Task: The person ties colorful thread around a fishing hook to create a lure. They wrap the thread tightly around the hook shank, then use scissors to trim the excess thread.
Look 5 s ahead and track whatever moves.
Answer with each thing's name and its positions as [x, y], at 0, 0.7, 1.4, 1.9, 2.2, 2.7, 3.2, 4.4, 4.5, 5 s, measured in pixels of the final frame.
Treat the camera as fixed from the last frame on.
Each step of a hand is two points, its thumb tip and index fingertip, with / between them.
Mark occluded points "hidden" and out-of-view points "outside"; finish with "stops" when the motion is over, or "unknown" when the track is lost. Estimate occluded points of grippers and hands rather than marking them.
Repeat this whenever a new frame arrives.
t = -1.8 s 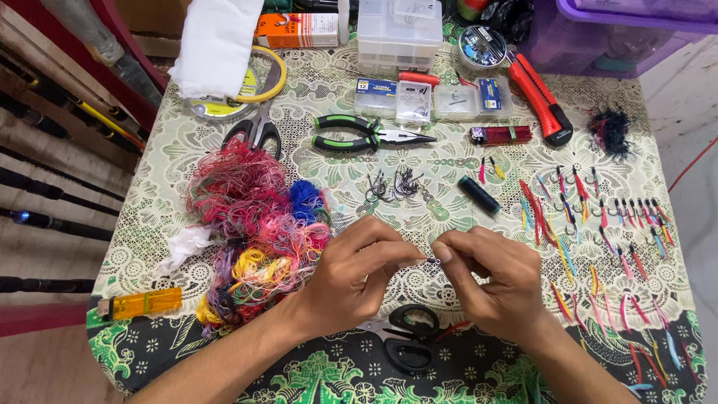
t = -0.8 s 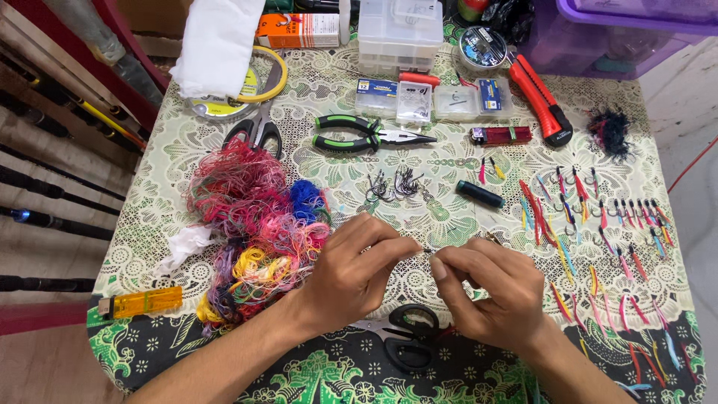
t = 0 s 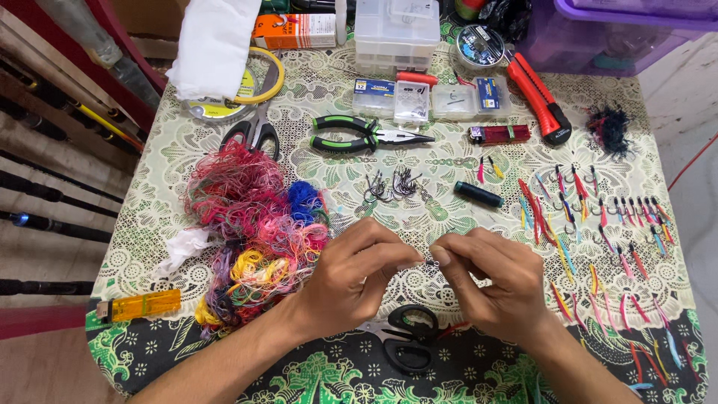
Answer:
fishing hook lure with pink thread: [431, 263] [421, 245] [431, 263] [430, 260] [422, 248] [423, 249] [429, 263] [420, 248] [423, 251] [429, 263]
left hand: [395, 253]/[418, 255] [398, 246]/[409, 241] [401, 254]/[419, 255] [394, 251]/[416, 253] [397, 248]/[408, 243] [393, 246]/[410, 246] [397, 251]/[417, 254] [392, 244]/[409, 247] [390, 245]/[409, 248] [397, 253]/[417, 258]
right hand: [436, 253]/[434, 251] [423, 264]/[425, 261] [438, 252]/[439, 251] [431, 253]/[431, 253] [422, 263]/[421, 254] [430, 266]/[430, 266] [437, 253]/[438, 253] [425, 267]/[424, 265] [430, 267]/[428, 267] [436, 253]/[437, 252]

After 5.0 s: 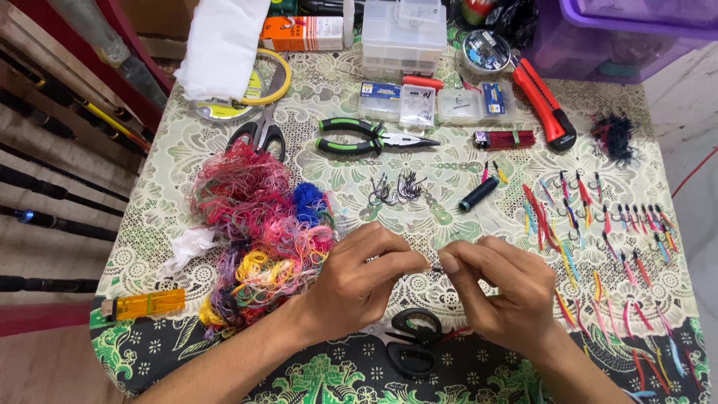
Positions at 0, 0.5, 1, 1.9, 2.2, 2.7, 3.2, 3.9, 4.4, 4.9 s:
fishing hook lure with pink thread: [435, 268] [432, 259] [429, 253] [433, 269] [428, 256] [427, 252] [426, 249] [425, 247] [432, 258] [438, 270]
left hand: [404, 258]/[424, 263] [405, 256]/[419, 252] [397, 249]/[416, 249] [400, 258]/[423, 263] [402, 254]/[415, 252] [400, 250]/[414, 250] [402, 249]/[414, 245] [402, 250]/[412, 245] [402, 254]/[421, 256] [404, 259]/[426, 263]
right hand: [442, 259]/[443, 257] [434, 262]/[430, 258] [433, 272]/[434, 270] [440, 260]/[436, 255] [429, 265]/[427, 259] [427, 274]/[427, 272] [427, 272]/[427, 267] [433, 269]/[432, 266] [444, 267]/[445, 270] [447, 259]/[445, 260]

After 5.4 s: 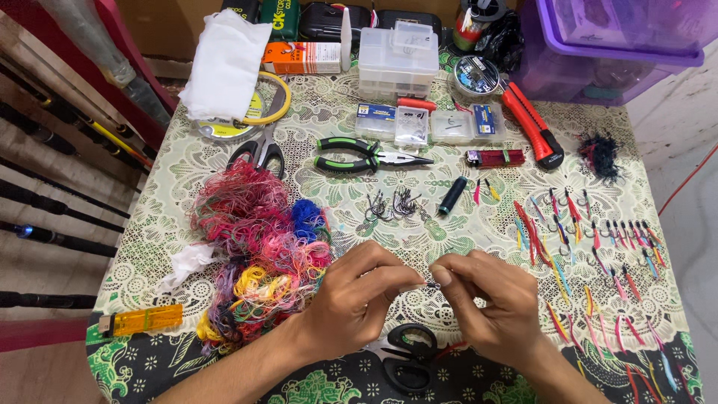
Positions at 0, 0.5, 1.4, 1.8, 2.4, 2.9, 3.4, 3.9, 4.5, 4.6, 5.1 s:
fishing hook lure with pink thread: [430, 284] [430, 284] [418, 265] [425, 276] [430, 285] [418, 266] [424, 273] [431, 285] [423, 268] stops
left hand: [398, 274]/[420, 277] [402, 277]/[419, 281] [397, 267]/[406, 260] [400, 269]/[414, 272] [395, 275]/[420, 278] [393, 266]/[406, 261] [393, 265]/[412, 268] [398, 276]/[420, 279] [398, 269]/[410, 263] [400, 268]/[409, 262] [391, 266]/[414, 270]
right hand: [434, 274]/[429, 268] [432, 272]/[427, 271] [419, 287]/[420, 287] [434, 281]/[434, 284] [435, 272]/[433, 268] [418, 285]/[418, 285] [435, 281]/[435, 284] [439, 275]/[437, 273] [420, 281]/[421, 275] [420, 284]/[419, 277] [433, 280]/[434, 283]

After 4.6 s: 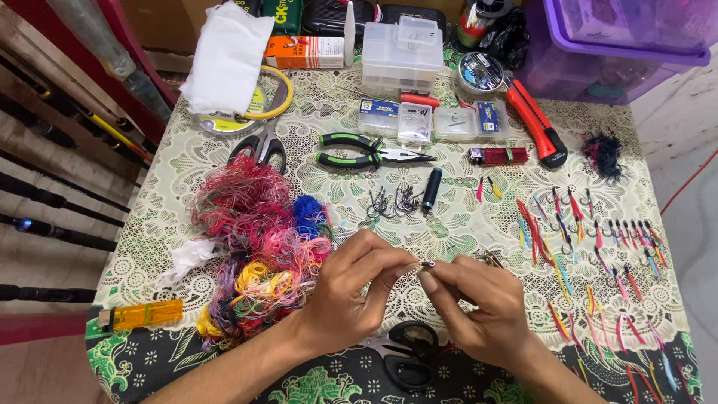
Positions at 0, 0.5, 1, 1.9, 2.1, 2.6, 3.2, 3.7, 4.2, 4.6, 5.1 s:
fishing hook lure with pink thread: [426, 264] [428, 269] [433, 279] [423, 260] [425, 262] [432, 278] [432, 281] [425, 263] [425, 262] [431, 274] [434, 284]
left hand: [404, 265]/[413, 259] [394, 263]/[418, 267] [401, 269]/[421, 272] [400, 262]/[410, 257] [394, 260]/[413, 261] [404, 270]/[422, 270] [397, 269]/[422, 274] [401, 263]/[410, 260] [404, 263]/[411, 259] [402, 267]/[419, 270] [407, 274]/[423, 275]
right hand: [423, 281]/[422, 274] [437, 277]/[437, 280] [441, 270]/[439, 266] [421, 282]/[420, 277] [430, 280]/[428, 280] [440, 271]/[438, 269] [433, 272]/[432, 267] [424, 277]/[425, 275] [423, 282]/[424, 282] [438, 272]/[440, 278] [440, 270]/[437, 271]

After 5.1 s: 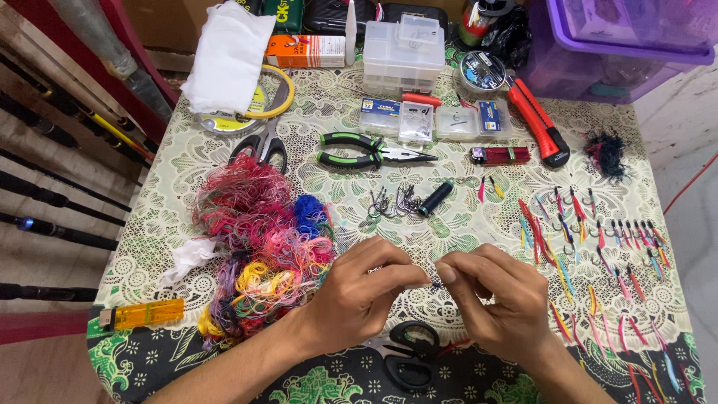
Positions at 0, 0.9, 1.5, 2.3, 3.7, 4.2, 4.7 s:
fishing hook lure with pink thread: [435, 284] [429, 269] [428, 270] [433, 280] [429, 270] [435, 284] [433, 279]
left hand: [408, 274]/[424, 275] [405, 267]/[415, 263] [398, 263]/[418, 267] [399, 269]/[422, 272] [400, 264]/[418, 268] [401, 271]/[424, 278] [394, 268]/[420, 274]

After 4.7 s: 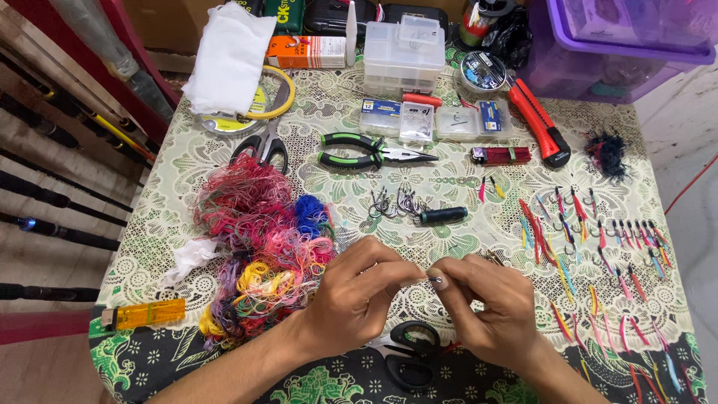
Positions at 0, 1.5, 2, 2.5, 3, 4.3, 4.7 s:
fishing hook lure with pink thread: [433, 279] [431, 274] [436, 286] [426, 263] [428, 262] [452, 258] [435, 273]
dark thread spool: [443, 215] [445, 226] [444, 228] [439, 233] [431, 237] stops
left hand: [395, 268]/[420, 274] [400, 267]/[419, 272] [397, 272]/[426, 278] [402, 267]/[410, 260] [414, 275]/[419, 267] [426, 281]/[422, 279] [417, 257]/[426, 283]
right hand: [434, 278]/[429, 272] [445, 283]/[445, 287] [443, 276]/[438, 278] [440, 278]/[422, 263] [438, 265]/[429, 267] [482, 247]/[477, 249] [456, 265]/[451, 264]

